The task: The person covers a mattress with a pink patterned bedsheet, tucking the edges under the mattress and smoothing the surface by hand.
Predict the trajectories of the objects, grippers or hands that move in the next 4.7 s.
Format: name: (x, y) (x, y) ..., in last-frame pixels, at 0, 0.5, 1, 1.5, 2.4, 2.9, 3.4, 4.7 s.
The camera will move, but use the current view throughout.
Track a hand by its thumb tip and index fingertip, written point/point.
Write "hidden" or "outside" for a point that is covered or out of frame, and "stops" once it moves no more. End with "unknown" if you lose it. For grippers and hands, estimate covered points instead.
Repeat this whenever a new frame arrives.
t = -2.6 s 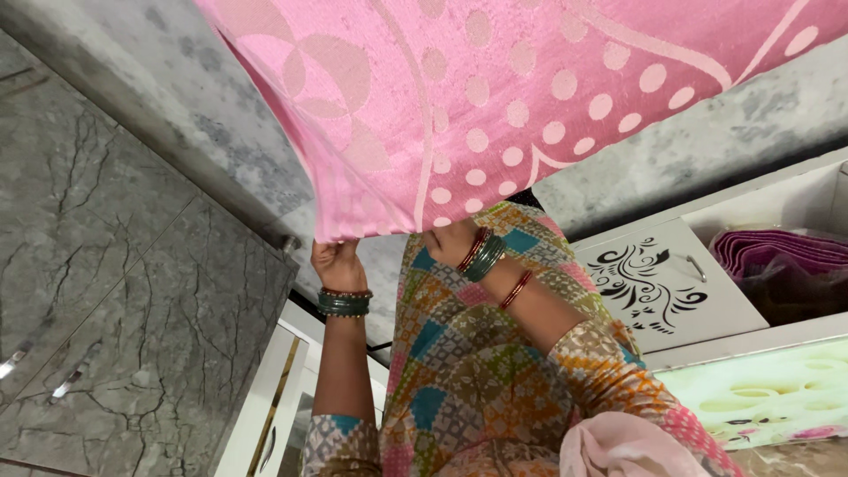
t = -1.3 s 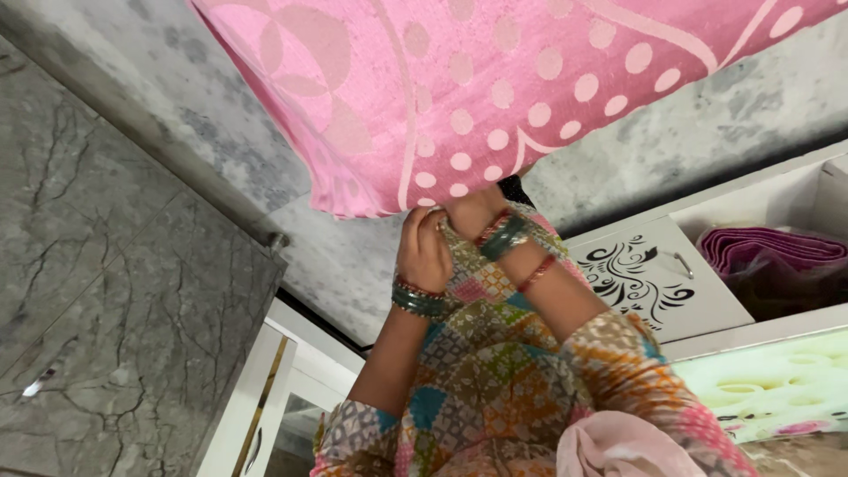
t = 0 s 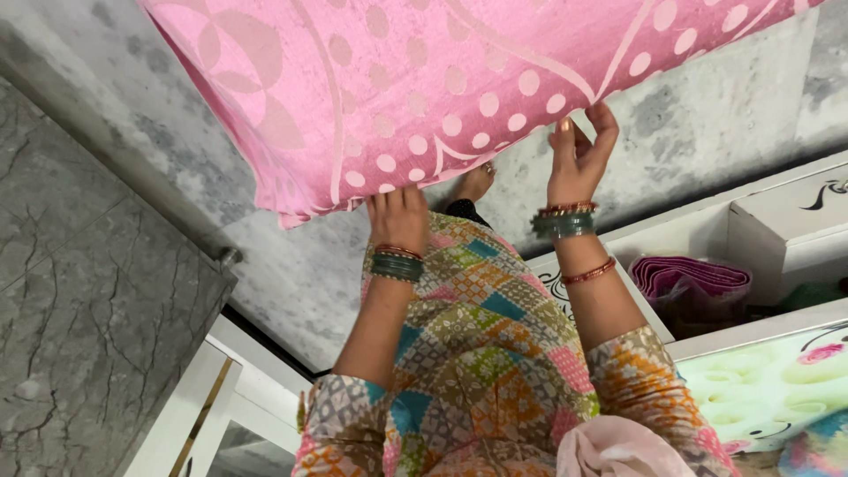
pink patterned bedsheet: (431, 80) (442, 65) (457, 4) outside outside outside (529, 9) outside
left hand: (417, 195)/(410, 178) (403, 181)/(394, 185) (404, 187)/(396, 195) (409, 200)/(392, 203) (409, 168)/(390, 145) (448, 180)/(456, 151) (421, 171)/(427, 154) (509, 149)/(507, 114)
right hand: (560, 125)/(590, 102) (566, 117)/(588, 95) (507, 151)/(507, 138) (510, 136)/(503, 134) (506, 129)/(497, 109) (567, 123)/(551, 110) (561, 113)/(556, 111) (557, 120)/(545, 103)

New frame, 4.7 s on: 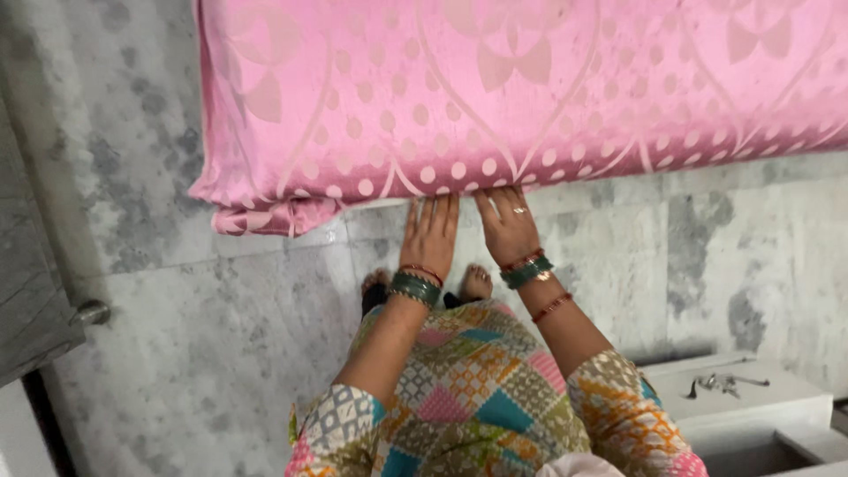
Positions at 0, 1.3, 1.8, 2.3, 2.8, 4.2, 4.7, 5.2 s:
pink patterned bedsheet: (504, 93) (508, 85) (488, 87) (492, 68) (502, 73) (423, 125) (399, 124) (385, 126)
left hand: (445, 224)/(449, 189) (390, 230)/(398, 199) (349, 230)/(351, 197) (341, 200)/(337, 182) (338, 194)/(336, 177) (211, 203)/(233, 197) (167, 179)/(170, 172) (242, 190)/(247, 175)
right hand: (489, 206)/(481, 188) (500, 207)/(487, 176) (434, 213)/(401, 183) (383, 191)/(363, 174) (393, 188)/(367, 177) (331, 234)/(319, 208) (294, 243)/(289, 204) (297, 244)/(308, 210)

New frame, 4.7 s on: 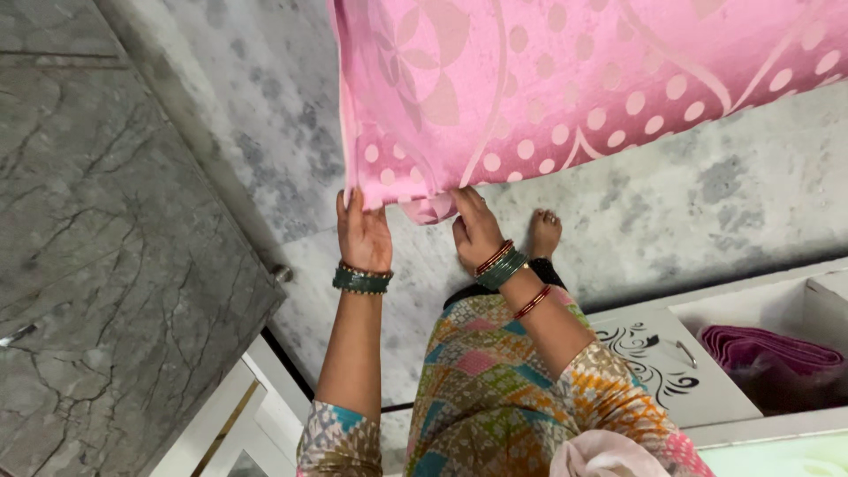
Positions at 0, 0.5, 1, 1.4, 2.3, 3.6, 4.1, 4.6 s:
pink patterned bedsheet: (556, 80) (537, 83) (535, 81) (544, 90) (567, 56) (540, 27) outside (540, 15)
left hand: (355, 193)/(353, 185) (418, 190)/(415, 171) (376, 191)/(378, 184) (435, 220)/(398, 191) (434, 184)/(428, 170) (383, 108)/(390, 103) (383, 87)/(413, 85) (352, 146)/(379, 136)
right hand: (461, 222)/(452, 188) (463, 222)/(467, 188) (452, 226)/(447, 197) (471, 214)/(470, 199) (507, 186)/(505, 164) (495, 199)/(484, 195) (497, 185)/(482, 174) (494, 174)/(476, 161)

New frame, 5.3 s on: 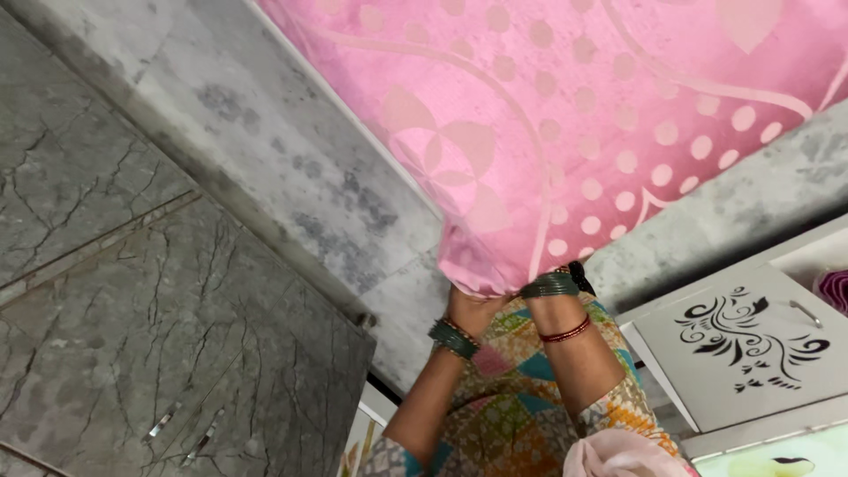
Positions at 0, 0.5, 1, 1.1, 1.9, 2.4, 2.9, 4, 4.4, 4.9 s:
pink patterned bedsheet: (556, 113) (537, 117) (543, 115) (547, 118) (540, 109) (558, 105) (581, 89) (566, 119) (531, 146) (545, 158)
left hand: (510, 290)/(492, 259) (422, 249)/(423, 246) (394, 210)/(421, 214) (413, 207)/(440, 217) (430, 227)/(434, 211) (421, 196)/(423, 174) (373, 211)/(373, 196) (412, 210)/(414, 214) (393, 266)/(394, 272) (434, 269)/(432, 257)
right hand: (543, 187)/(513, 173) (534, 176)/(502, 159) (534, 175)/(505, 158) (532, 176)/(502, 159) (529, 178)/(496, 164) (560, 222)/(528, 202) (520, 301)/(500, 294) (515, 292)/(501, 287) (512, 293)/(499, 286) (488, 284)/(479, 260)

